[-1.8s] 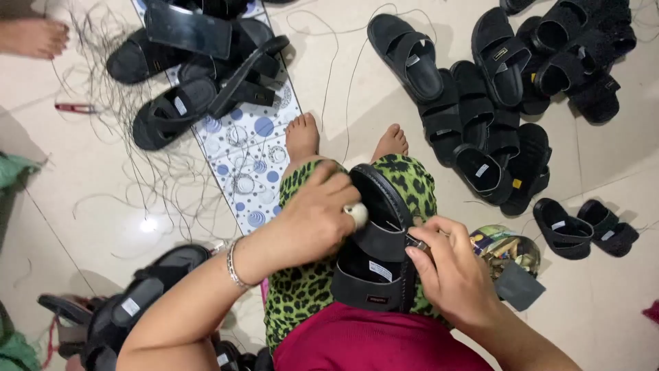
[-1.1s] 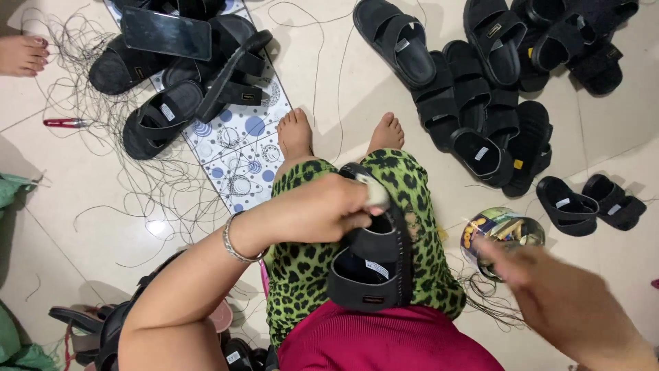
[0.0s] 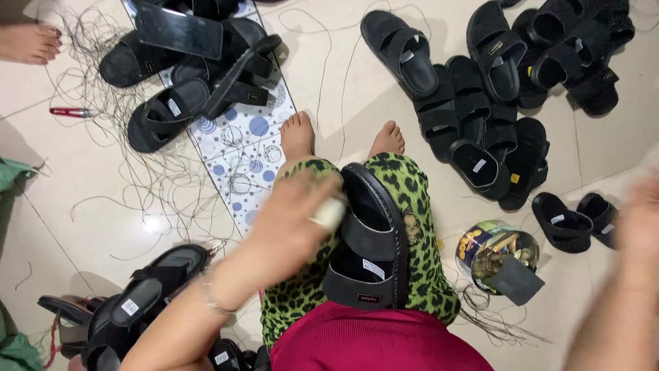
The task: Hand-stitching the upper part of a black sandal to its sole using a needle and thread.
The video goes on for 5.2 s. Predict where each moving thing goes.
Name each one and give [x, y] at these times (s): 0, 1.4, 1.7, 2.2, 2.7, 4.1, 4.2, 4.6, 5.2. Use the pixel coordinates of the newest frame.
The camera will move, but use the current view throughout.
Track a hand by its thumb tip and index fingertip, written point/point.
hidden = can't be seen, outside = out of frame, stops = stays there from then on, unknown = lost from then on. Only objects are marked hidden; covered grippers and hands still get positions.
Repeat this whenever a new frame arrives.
black two-strap sandal: [369, 239] [393, 208] [433, 252] [431, 268] [408, 241] [374, 240] [374, 239] [372, 238] [379, 235]
stitching awl needle: hidden [447, 230] [455, 238] [471, 253] [489, 270] [448, 240] [447, 240] [436, 233] [409, 236]
left hand: [339, 213]/[339, 204] [317, 264]/[319, 246] [418, 353]/[427, 341] [424, 353]/[434, 343] [362, 217]/[339, 201] [387, 224]/[404, 193] [389, 223]/[404, 191] [390, 216]/[403, 189] [352, 248]/[348, 245]
right hand: [644, 185]/[649, 175] [421, 224]/[440, 176] [458, 240]/[458, 183] [457, 246]/[457, 191] [452, 258]/[479, 208] [453, 260]/[415, 233] [454, 263]/[416, 233] [443, 258]/[418, 229] [413, 246]/[413, 231]

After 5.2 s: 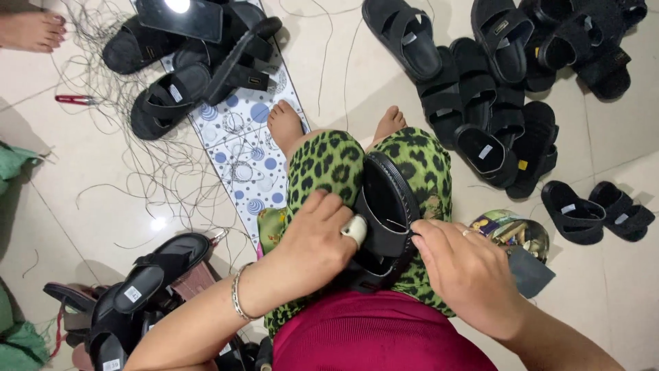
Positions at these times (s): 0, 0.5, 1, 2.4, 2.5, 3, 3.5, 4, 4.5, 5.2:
black two-strap sandal: [383, 227] [387, 229] [384, 209] [385, 236] [381, 230] [384, 230] [374, 228] [374, 228] [374, 228] [367, 233]
stitching awl needle: [414, 229] [428, 241] hidden [477, 241] [464, 251] [471, 203] [478, 206] [486, 208] [496, 212] [451, 228]
black stitching thread: hidden [393, 229] hidden [397, 214] [395, 211] [395, 217] [403, 214] [413, 210] [99, 191] hidden
left hand: [355, 240]/[351, 236] [383, 230]/[383, 203] [381, 247]/[400, 227] [370, 211]/[371, 185] [368, 209]/[371, 186] [365, 216]/[365, 199] [333, 251]/[348, 247] [215, 110]/[243, 136] [148, 187]/[150, 205] [386, 207]/[395, 182]
right hand: [418, 238]/[418, 223] [416, 240]/[428, 218] [420, 233]/[422, 217] [448, 241]/[450, 239] [437, 251]/[434, 252] [460, 194]/[460, 193] [524, 224]/[522, 216] [448, 198]/[442, 222] [482, 226]/[473, 184] [457, 248]/[417, 215]

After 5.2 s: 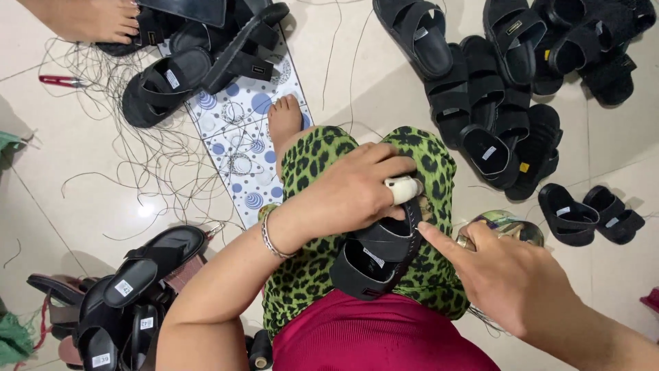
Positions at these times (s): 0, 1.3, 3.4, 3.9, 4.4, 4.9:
black two-strap sandal: [379, 239] [398, 228] [391, 198] [391, 198] [379, 236] [393, 225]
stitching awl needle: [463, 239] hidden [504, 265] [460, 231] [459, 235] [419, 219]
left hand: [400, 214]/[413, 189] [386, 250]/[411, 220] [418, 268]/[408, 228] [244, 171]/[236, 158] [397, 211]/[410, 188] [391, 234]/[383, 209]
right hand: [466, 258]/[430, 224] [458, 248]/[443, 229] [470, 266]/[457, 250] [457, 254]/[425, 226] [462, 247]/[427, 215] [428, 225]/[430, 214]

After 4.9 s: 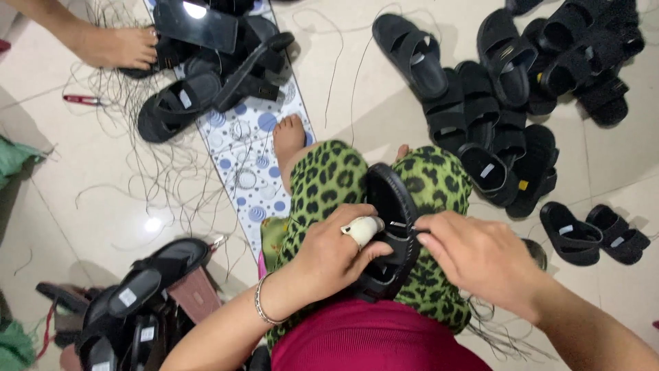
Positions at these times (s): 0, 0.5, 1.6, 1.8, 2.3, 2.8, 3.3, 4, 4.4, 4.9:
black two-strap sandal: [389, 235] [390, 231] [383, 236] [390, 236] [383, 239] [383, 239] [383, 239] [383, 239] [375, 244] [390, 232]
stitching awl needle: [416, 229] [419, 235] [513, 259] [479, 273] [482, 274] [485, 275] [488, 276] [459, 236] [423, 237] [416, 228]
black stitching thread: hidden hidden [435, 240] [447, 235] hidden hidden hidden hidden hidden hidden
left hand: [387, 244]/[379, 220] [387, 298]/[379, 292] [361, 215]/[364, 181] [376, 228]/[374, 192] [393, 266]/[401, 246] [303, 191]/[343, 182] [359, 219]/[365, 186] [353, 198]/[348, 176] [394, 217]/[404, 195] [375, 249]/[367, 246]
right hand: [425, 235]/[426, 224] [425, 242]/[428, 234] [511, 270]/[492, 235] [465, 250]/[458, 262] [430, 251]/[433, 241] [434, 251]/[429, 231] [471, 234]/[464, 254] [462, 258]/[425, 232] [445, 249]/[425, 228] [426, 235]/[425, 224]

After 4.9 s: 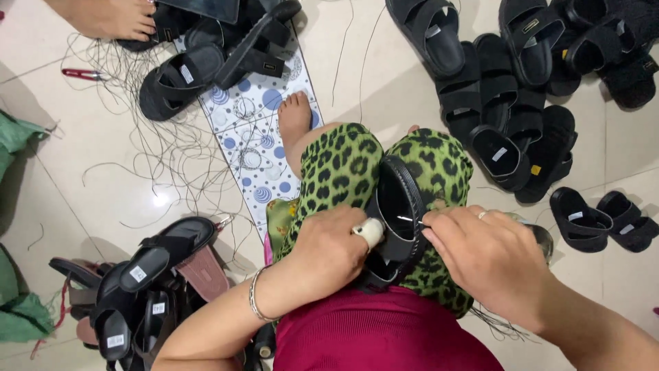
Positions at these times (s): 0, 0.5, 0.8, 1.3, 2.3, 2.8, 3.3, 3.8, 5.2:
black two-strap sandal: [393, 225] [396, 233] [386, 232] [384, 231] [384, 231] [384, 231] [384, 239] [385, 237] [386, 233]
stitching awl needle: [420, 223] [423, 234] [525, 251] hidden hidden hidden [465, 224] [430, 225] [409, 221]
black stitching thread: hidden hidden hidden [436, 250] [432, 210] hidden hidden hidden [387, 232]
left hand: [377, 243]/[369, 240] [394, 237]/[397, 214] [369, 208]/[369, 171] [372, 235]/[378, 200] [261, 99]/[299, 110] [211, 170]/[215, 182] [394, 211]/[415, 182] [405, 211]/[397, 179] [379, 227]/[386, 216]
right hand: [430, 230]/[431, 219] [437, 240]/[428, 217] [512, 259]/[493, 227] [431, 260]/[411, 246] [467, 210]/[455, 253] [483, 239]/[461, 201] [469, 243]/[429, 217] [430, 224]/[429, 217] [431, 226]/[412, 208]

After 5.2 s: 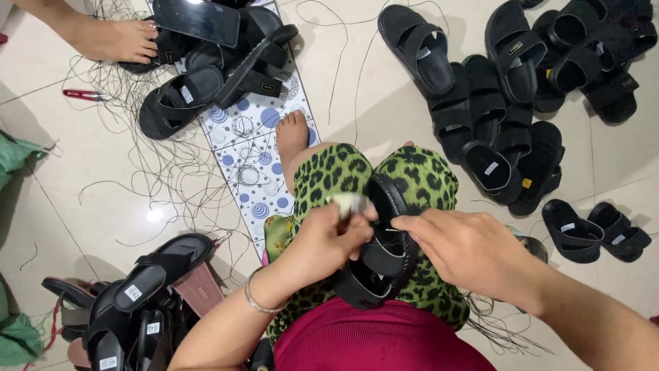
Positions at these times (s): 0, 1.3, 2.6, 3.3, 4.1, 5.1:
stitching awl needle: [399, 230] [415, 259] [469, 256] [485, 257] [454, 229] [405, 232]
black stitching thread: [379, 241] [398, 238] [404, 255] hidden hidden hidden
left hand: [371, 237]/[378, 226] [357, 249]/[363, 224] [307, 203]/[332, 177] [422, 261]/[404, 220] [387, 217]/[397, 193] [379, 235]/[389, 219]
right hand: [421, 235]/[402, 217] [393, 247]/[390, 231] [438, 258]/[421, 232] [442, 260]/[435, 240] [465, 250]/[421, 215] [432, 237]/[420, 220]

